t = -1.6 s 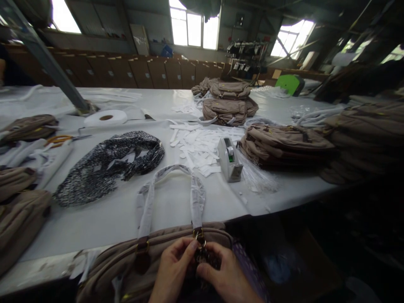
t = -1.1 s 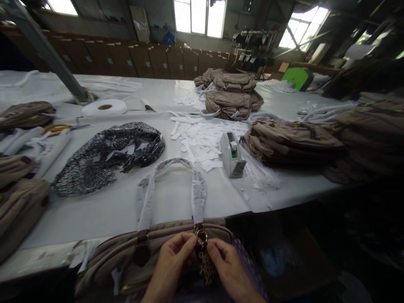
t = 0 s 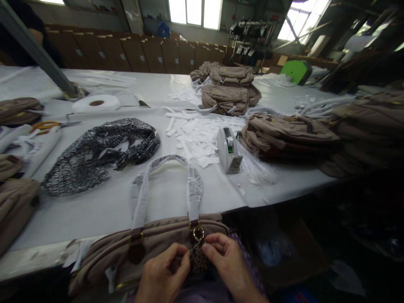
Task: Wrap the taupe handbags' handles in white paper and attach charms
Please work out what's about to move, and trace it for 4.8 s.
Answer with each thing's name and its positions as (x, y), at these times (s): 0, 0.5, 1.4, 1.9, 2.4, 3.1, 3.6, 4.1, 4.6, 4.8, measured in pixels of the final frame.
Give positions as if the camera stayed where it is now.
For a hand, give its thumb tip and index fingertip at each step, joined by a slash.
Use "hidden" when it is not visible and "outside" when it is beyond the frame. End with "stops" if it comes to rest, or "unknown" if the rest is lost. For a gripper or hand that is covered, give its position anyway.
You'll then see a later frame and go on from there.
taupe handbag with wrapped handles: (146, 256) (147, 256) (149, 254) (149, 252) (149, 252) (147, 252) (147, 248) (150, 247) stops
leopard-print charm with gold ring: (198, 256) (198, 256) (203, 261) (202, 265) (209, 252) (210, 252) (212, 251) (211, 249) (206, 252) (204, 246)
left hand: (189, 254)/(188, 263) (191, 254)/(190, 261) (203, 254)/(199, 262) (200, 252)/(195, 264) (188, 255)/(187, 262) (188, 252)/(187, 259) (190, 244)/(191, 256) (194, 241)/(192, 254) (199, 242)/(200, 248) (201, 240)/(200, 247)
right hand: (203, 245)/(205, 243) (201, 247)/(204, 243) (206, 243)/(203, 242) (206, 248)/(201, 247) (207, 255)/(203, 244) (210, 255)/(204, 243) (210, 254)/(203, 242) (209, 253)/(203, 243) (209, 246)/(203, 243) (207, 243)/(202, 240)

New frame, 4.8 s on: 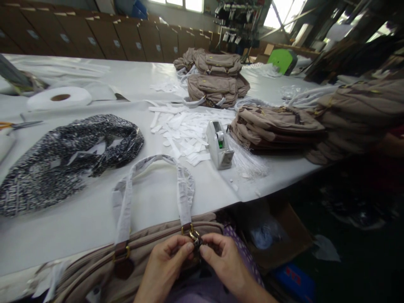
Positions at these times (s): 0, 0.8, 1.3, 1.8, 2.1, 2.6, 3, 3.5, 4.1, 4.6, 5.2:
left hand: (194, 244)/(194, 250) (196, 248)/(193, 253) (191, 244)/(191, 243) (189, 242)/(191, 248) (187, 246)/(191, 252) (192, 248)/(187, 263) (190, 248)/(187, 262) (194, 245)/(192, 259) (194, 245)/(198, 247) (194, 247)/(200, 245) (193, 246)/(201, 239)
right hand: (200, 247)/(196, 243) (204, 248)/(198, 238) (205, 242)/(200, 246) (199, 248)/(197, 243) (202, 242)/(197, 248) (202, 244)/(200, 246) (202, 251)/(200, 250) (203, 250)/(199, 252) (198, 240)/(198, 244) (202, 234)/(199, 239) (202, 232)/(201, 240)

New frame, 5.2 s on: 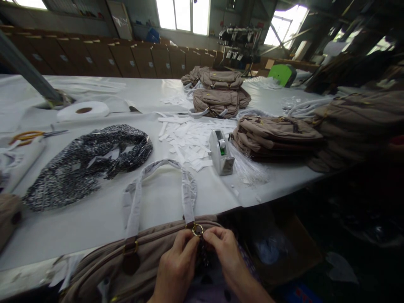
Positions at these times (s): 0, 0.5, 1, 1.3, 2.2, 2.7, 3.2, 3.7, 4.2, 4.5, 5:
taupe handbag with wrapped handles: (146, 257) (143, 262) (142, 265) (143, 265) (141, 264) (138, 266) (139, 265) (142, 264) (141, 266) (143, 265) (138, 269)
leopard-print charm with gold ring: (202, 252) (194, 249) (197, 246) (199, 247) (193, 248) (188, 248) (194, 248) (197, 248) (195, 250) stops
left hand: (195, 246)/(202, 240) (188, 236)/(189, 238) (194, 246)/(195, 233) (196, 236)/(195, 242) (188, 236)/(190, 237) (182, 236)/(186, 235) (191, 235)/(192, 238) (190, 234)/(192, 236) (188, 235)/(191, 236) (187, 236)/(192, 236) (185, 237)/(194, 234)
right hand: (204, 233)/(202, 241) (213, 225)/(209, 233) (203, 232)/(200, 231) (204, 231)/(203, 233) (197, 234)/(191, 241) (192, 233)/(189, 237) (194, 234)/(190, 232) (206, 231)/(201, 238) (197, 231)/(192, 237) (194, 233)/(190, 223) (195, 234)/(190, 231)

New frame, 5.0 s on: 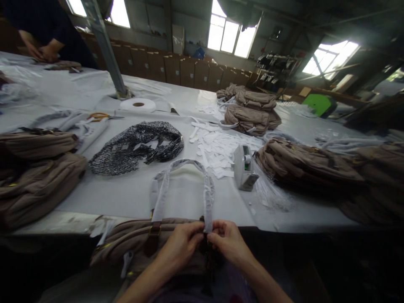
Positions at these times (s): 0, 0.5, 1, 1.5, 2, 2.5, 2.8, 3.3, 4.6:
taupe handbag with wrapped handles: (158, 250) (159, 248) (159, 247) (158, 248) (158, 247) (165, 247) (166, 247) (158, 243) (159, 237)
leopard-print charm with gold ring: (208, 256) (208, 254) (202, 254) (198, 252) (199, 252) (201, 252) (198, 253) hidden hidden
left hand: (201, 237)/(210, 237) (199, 232)/(199, 241) (192, 229)/(190, 239) (190, 227)/(193, 234) (196, 226)/(194, 238) (166, 237)/(165, 245) (167, 235)/(169, 239) (189, 216)/(187, 223) (197, 221)/(195, 223)
right hand: (210, 237)/(205, 233) (209, 234)/(203, 230) (200, 231)/(194, 232) (199, 232)/(191, 233) (199, 229)/(195, 231) (199, 224)/(197, 233) (198, 225)/(195, 232) (200, 223)/(199, 230) (198, 223)/(195, 230)

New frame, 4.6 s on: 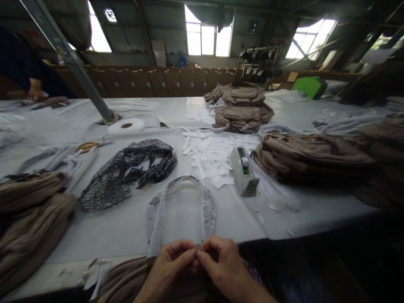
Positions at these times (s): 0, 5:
taupe handbag with wrapped handles: (155, 282) (268, 97)
left hand: (197, 251)/(196, 251) (265, 79)/(265, 72)
right hand: (199, 253)/(197, 260) (335, 120)/(337, 117)

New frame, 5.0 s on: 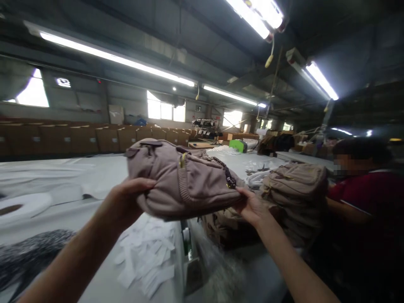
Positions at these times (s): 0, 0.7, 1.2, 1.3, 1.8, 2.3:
right hand: (235, 189)/(236, 187) outside unknown

